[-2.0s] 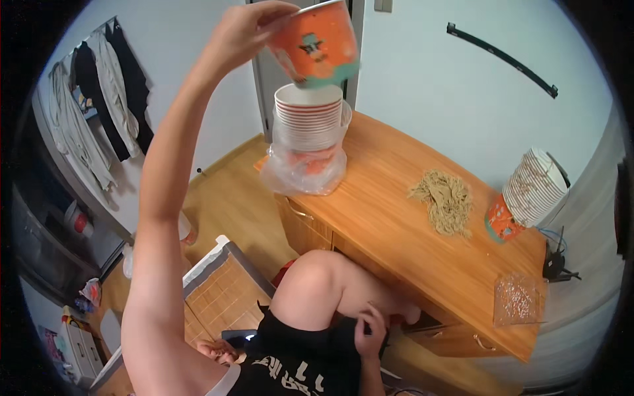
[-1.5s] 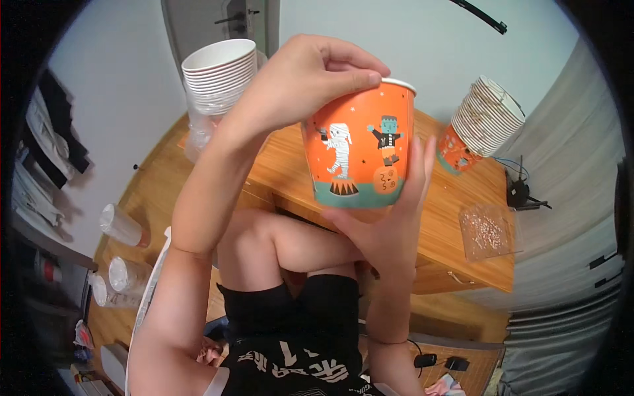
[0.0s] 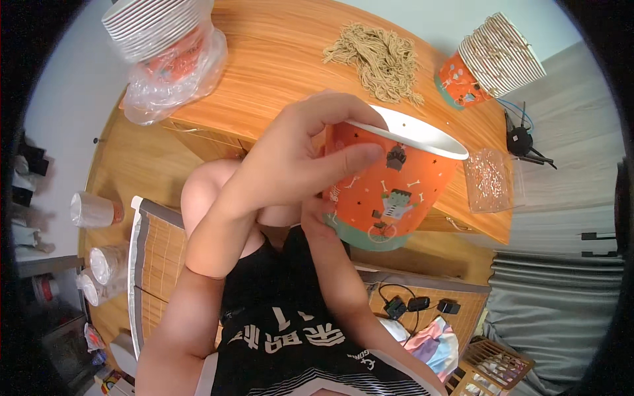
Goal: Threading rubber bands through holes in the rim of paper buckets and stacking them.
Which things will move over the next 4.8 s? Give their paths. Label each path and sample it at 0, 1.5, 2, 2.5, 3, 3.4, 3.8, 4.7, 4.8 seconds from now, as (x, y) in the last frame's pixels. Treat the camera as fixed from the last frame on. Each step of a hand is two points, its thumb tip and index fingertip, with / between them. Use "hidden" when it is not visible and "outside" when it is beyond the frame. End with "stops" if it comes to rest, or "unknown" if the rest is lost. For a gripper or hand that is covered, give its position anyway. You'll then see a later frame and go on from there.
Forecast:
orange paper bucket: (388, 180) (380, 298) (397, 253) (291, 59) (293, 73) stops
tan string: hidden hidden hidden hidden (409, 94) (426, 95) (487, 80) (348, 178) (320, 175)
left hand: (369, 160)/(379, 134) (496, 166)/(496, 159) (406, 270)/(368, 252) (281, 105)/(270, 82) (256, 117)/(244, 89) (232, 129)/(229, 112) (290, 21)/(289, 2) (334, 182)/(334, 176) (303, 179)/(305, 172)
right hand: (364, 168)/(336, 131) (430, 237)/(421, 207) (390, 214)/(373, 190) (427, 148)/(426, 144) (414, 96)/(413, 94) (432, 91)/(433, 90) (519, 61)/(512, 62) (385, 186)/(397, 172) (363, 175)/(371, 162)

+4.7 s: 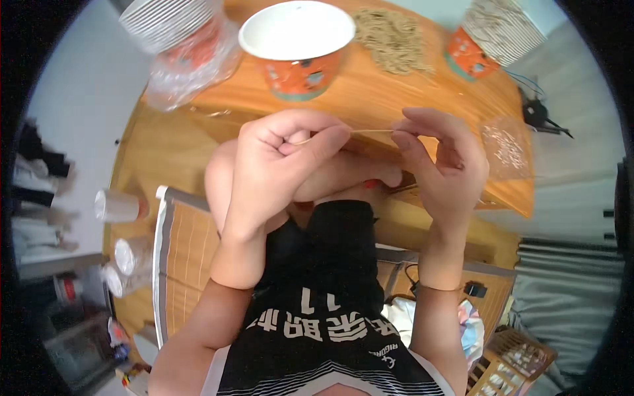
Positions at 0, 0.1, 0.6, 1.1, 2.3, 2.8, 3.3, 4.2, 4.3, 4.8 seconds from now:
orange paper bucket: (297, 49) (297, 49) (297, 49) (297, 49) (308, 56) (305, 60) (305, 63) (297, 59) (291, 61) (309, 65)
tan string: (355, 131) (328, 132) (312, 129) (307, 125) (270, 108) (276, 106) (277, 114) (259, 109) (273, 120) (272, 132)
left hand: (341, 135)/(341, 130) (313, 138)/(315, 133) (308, 133)/(306, 126) (303, 129)/(300, 121) (274, 105)/(266, 103) (281, 107)/(271, 103) (287, 102)/(281, 99) (260, 106)/(252, 99) (228, 104)/(237, 98) (275, 93)/(285, 97)
right hand: (392, 136)/(401, 120) (369, 127)/(375, 114) (342, 110)/(344, 97) (331, 126)/(336, 95) (314, 70)/(314, 66) (316, 71)/(314, 65) (318, 81)/(318, 78) (296, 79)/(291, 67) (295, 86)/(285, 76) (295, 139)/(294, 118)

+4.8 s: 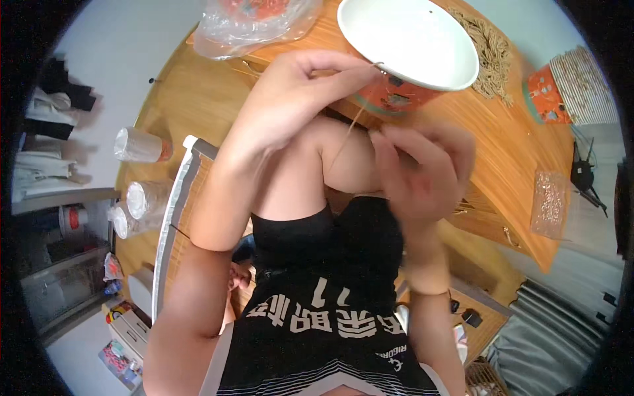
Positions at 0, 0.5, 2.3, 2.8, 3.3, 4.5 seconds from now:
orange paper bucket: (406, 54) (407, 59) (390, 42) (390, 44) (387, 42) (407, 56)
tan string: (355, 121) (390, 99) (383, 82) (392, 84) (405, 76) (370, 107)
left hand: (373, 78)/(378, 84) (361, 84)/(354, 79) (378, 97)/(383, 85) (373, 97)/(374, 81) (380, 82)/(381, 67) (366, 88)/(362, 83)
right hand: (382, 140)/(395, 120) (383, 126)/(370, 116) (399, 89)/(397, 76) (412, 88)/(402, 79) (417, 82)/(414, 74) (371, 127)/(384, 104)

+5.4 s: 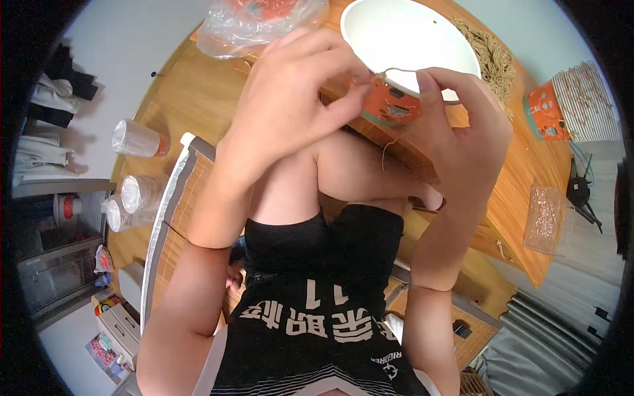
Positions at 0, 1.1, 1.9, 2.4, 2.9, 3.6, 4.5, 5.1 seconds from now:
orange paper bucket: (408, 57) (398, 53) (404, 56) (413, 55) (409, 50) (414, 56) (412, 70) (413, 75)
tan string: (396, 79) (385, 104) (386, 115) (390, 110) (392, 111) (391, 113) (385, 132) (382, 173)
left hand: (354, 88)/(355, 74) (383, 91)/(387, 77) (384, 97)/(390, 78) (394, 93)/(410, 73) (385, 86)/(394, 75) (368, 80)/(370, 72) (321, 78)/(312, 66) (364, 217)/(355, 223)
right hand: (424, 81)/(431, 84) (422, 66)/(423, 55) (406, 96)/(408, 83) (416, 96)/(420, 83) (417, 84)/(419, 75) (415, 78)/(420, 76) (393, 124)/(408, 127) (449, 133)/(453, 122)

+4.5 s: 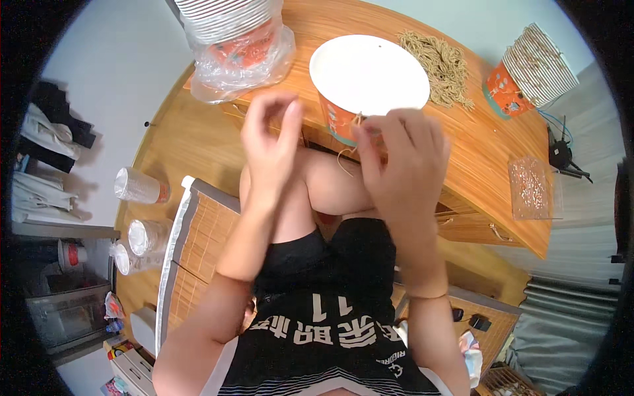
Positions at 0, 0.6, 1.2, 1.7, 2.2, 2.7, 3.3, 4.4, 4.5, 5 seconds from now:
orange paper bucket: (367, 85) (371, 90) (420, 115) (425, 123) (447, 117) (447, 117) (447, 117) (447, 117) (447, 117) (442, 120)
tan string: (355, 139) (356, 170) (469, 111) (451, 81) (415, 116) (408, 56) (418, 106) (424, 119) (419, 117) (398, 97)
left hand: (301, 106)/(293, 98) (346, 206)/(342, 216) unknown
right hand: (360, 132)/(372, 131) (413, 131)/(413, 120) (464, 130)/(462, 127) (479, 136)/(476, 137) (528, 126)/(516, 122) (432, 148)/(438, 118) (408, 191)/(433, 157) (417, 193)/(418, 168) (421, 175)/(419, 154) (445, 128)/(438, 121)

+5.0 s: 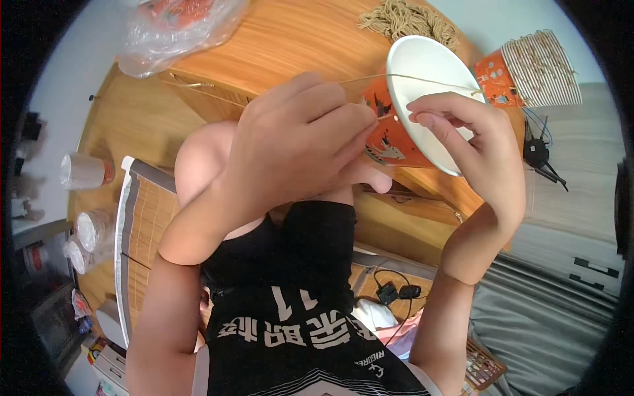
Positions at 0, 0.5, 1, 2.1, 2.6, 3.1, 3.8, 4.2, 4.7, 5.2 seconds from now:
orange paper bucket: (422, 107) (430, 106) (424, 106) (430, 114) (420, 113) (415, 114) (414, 116) (422, 116) (423, 108) (411, 95)
tan string: (376, 75) (381, 75) (377, 71) (409, 73) (401, 68) (397, 69) (395, 71) (396, 78) (389, 81) (382, 77)
left hand: (380, 164)/(359, 123) (380, 161)/(359, 139) (385, 147)/(376, 126) (370, 112)/(372, 106) (359, 104)/(358, 94) (367, 114)/(363, 112) (359, 122)/(357, 114) (366, 123)/(368, 114) (366, 142)/(374, 132) (377, 143)/(379, 136)
right hand: (429, 121)/(420, 109) (423, 122)/(413, 110) (424, 115)/(421, 105) (343, 161)/(366, 135) (358, 128)/(346, 118) (333, 122)/(334, 107) (340, 127)/(347, 118) (347, 140)/(360, 133) (401, 154)/(408, 151) (414, 154)/(427, 157)

